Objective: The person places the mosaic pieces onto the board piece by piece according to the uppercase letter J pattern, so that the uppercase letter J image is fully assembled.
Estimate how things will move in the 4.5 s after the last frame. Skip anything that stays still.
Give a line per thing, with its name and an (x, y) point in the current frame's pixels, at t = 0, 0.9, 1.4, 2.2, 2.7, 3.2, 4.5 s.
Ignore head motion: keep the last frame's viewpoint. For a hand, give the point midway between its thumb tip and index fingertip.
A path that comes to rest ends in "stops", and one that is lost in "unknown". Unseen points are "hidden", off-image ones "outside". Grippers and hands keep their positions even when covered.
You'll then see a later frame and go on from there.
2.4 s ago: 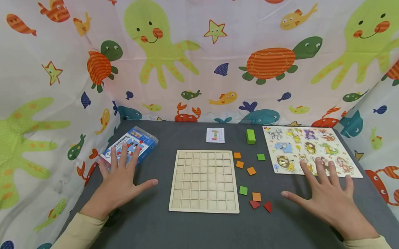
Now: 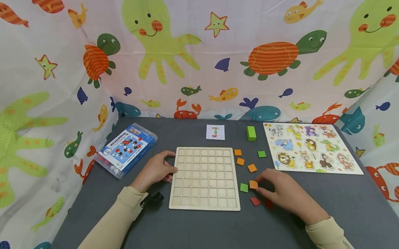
orange square tile: (253, 185) (200, 159) (196, 158) stops
right hand: (256, 186) (204, 159) (200, 158) (201, 158) (200, 158) (202, 159) (251, 168)

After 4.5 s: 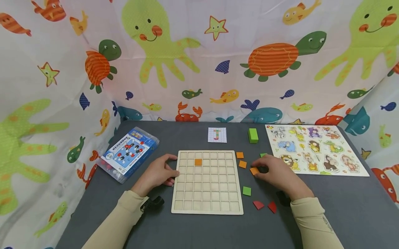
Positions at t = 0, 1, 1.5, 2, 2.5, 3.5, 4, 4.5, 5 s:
orange square tile: (254, 171) (252, 170) (220, 162) (214, 162) stops
right hand: (253, 170) (252, 169) (222, 163) (216, 162) (216, 161) (215, 162) (216, 162) (248, 158) (264, 155)

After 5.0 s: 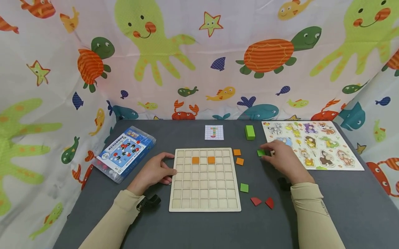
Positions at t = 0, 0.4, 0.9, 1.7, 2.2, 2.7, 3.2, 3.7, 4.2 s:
green square tile: (261, 153) (261, 153) (260, 154) (246, 157) (216, 158) (204, 159) stops
right hand: (261, 152) (260, 152) (259, 154) (246, 156) (217, 158) (205, 160) stops

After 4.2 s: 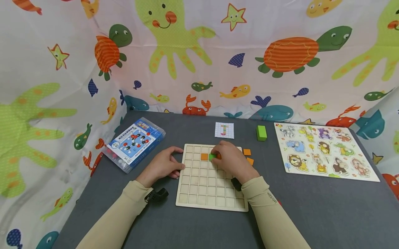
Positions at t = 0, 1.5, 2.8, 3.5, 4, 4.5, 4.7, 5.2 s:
orange square tile: (251, 161) (249, 161) (246, 162) (215, 164) stops
right hand: (213, 157) (253, 163) (249, 163) (219, 164) (216, 165) (215, 165) (216, 164) (240, 172)

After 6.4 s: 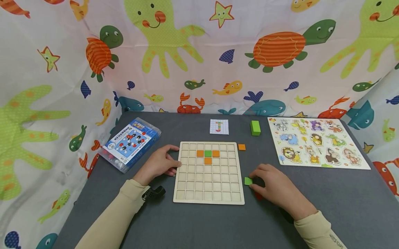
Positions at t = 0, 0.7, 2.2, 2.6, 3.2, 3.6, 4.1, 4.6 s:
green square tile: (248, 181) (240, 173) (208, 168) stops
right hand: (250, 182) (243, 175) (212, 169) (211, 169) (211, 169) (214, 167) (233, 155) (244, 148)

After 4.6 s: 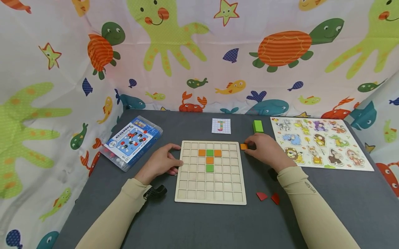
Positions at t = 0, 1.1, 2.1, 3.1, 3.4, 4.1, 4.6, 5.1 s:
orange square tile: (244, 147) (243, 156) (244, 157) (211, 175) stops
right hand: (246, 147) (245, 157) (247, 159) (215, 176) (214, 177) (214, 176) (221, 171) (255, 171)

